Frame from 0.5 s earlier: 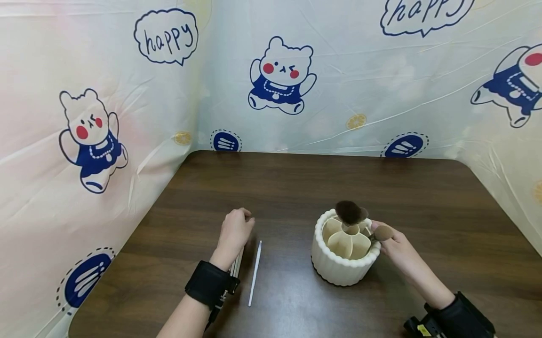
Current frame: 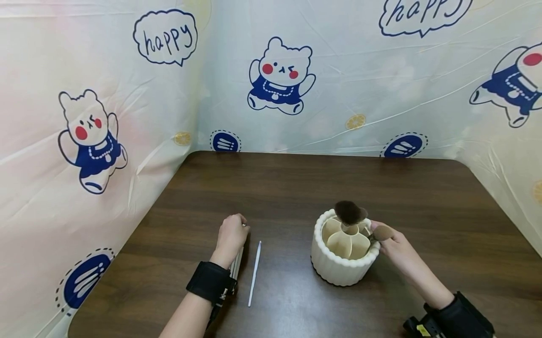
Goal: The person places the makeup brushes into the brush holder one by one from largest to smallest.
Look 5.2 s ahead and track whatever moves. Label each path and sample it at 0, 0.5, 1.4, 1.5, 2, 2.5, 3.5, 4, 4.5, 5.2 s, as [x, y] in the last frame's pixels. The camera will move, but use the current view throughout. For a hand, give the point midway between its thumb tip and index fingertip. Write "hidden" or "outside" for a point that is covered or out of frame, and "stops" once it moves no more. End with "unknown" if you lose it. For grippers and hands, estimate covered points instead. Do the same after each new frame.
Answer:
cream brush with gray tip: hidden hidden hidden hidden hidden hidden hidden [243, 219] [280, 191] [320, 194]
left hand: [239, 227] [241, 229] [223, 231] [223, 232] [224, 233] [229, 235] [229, 226] [240, 195] [264, 171] [304, 178]

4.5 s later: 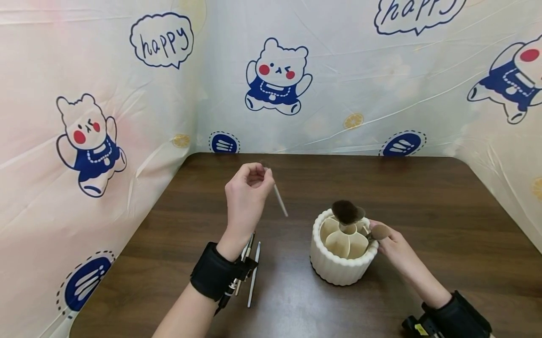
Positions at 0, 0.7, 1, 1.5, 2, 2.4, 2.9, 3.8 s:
cream brush with gray tip: [277, 192] [317, 194] [323, 207] [326, 218] stops
left hand: [261, 172] [301, 178] [310, 192] [316, 211] [315, 213] [305, 215] [251, 223] [229, 242]

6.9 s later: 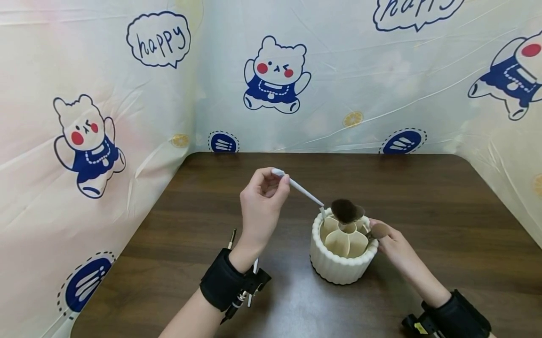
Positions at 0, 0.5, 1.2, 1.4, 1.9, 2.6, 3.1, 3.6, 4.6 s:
larger pale blue makeup brush: [300, 189] [317, 200] [329, 206] [330, 208] [332, 212] stops
left hand: [278, 177] [299, 189] [318, 205] [321, 210] [325, 215] [326, 216] [325, 218] [321, 218] [256, 219]

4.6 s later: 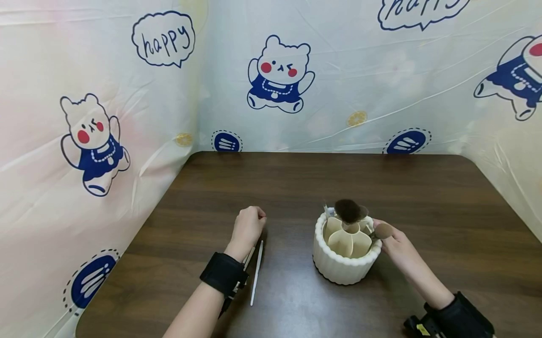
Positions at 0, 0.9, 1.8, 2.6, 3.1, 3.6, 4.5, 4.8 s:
smaller pale blue makeup brush: hidden [253, 240] [254, 240] [259, 232] [280, 207] [314, 206] [328, 225] [331, 220]
left hand: [259, 219] [251, 233] [249, 236] [258, 209] [276, 192] [300, 194] [320, 216] [324, 218]

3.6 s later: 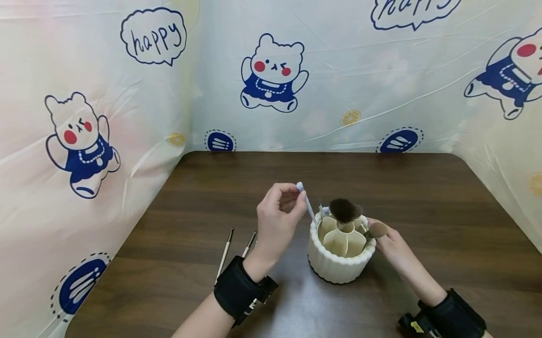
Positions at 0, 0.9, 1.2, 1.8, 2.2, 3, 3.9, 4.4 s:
smaller pale blue makeup brush: [309, 207] [323, 225] [326, 219] [329, 219] [332, 221] stops
left hand: [295, 194] [315, 216] [319, 217] [321, 220] [322, 221] [284, 209] [245, 229] [243, 241]

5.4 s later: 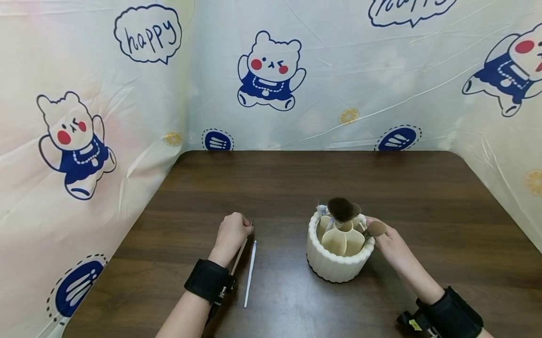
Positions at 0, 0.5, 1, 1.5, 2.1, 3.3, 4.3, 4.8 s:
cream brush with dark tip: [241, 252] [249, 226] [276, 203] [303, 211] [317, 219] [319, 231] [316, 223] [316, 223]
left hand: [241, 232] [249, 203] [262, 188] [283, 199] [305, 212] [311, 228] [298, 232] [301, 237]

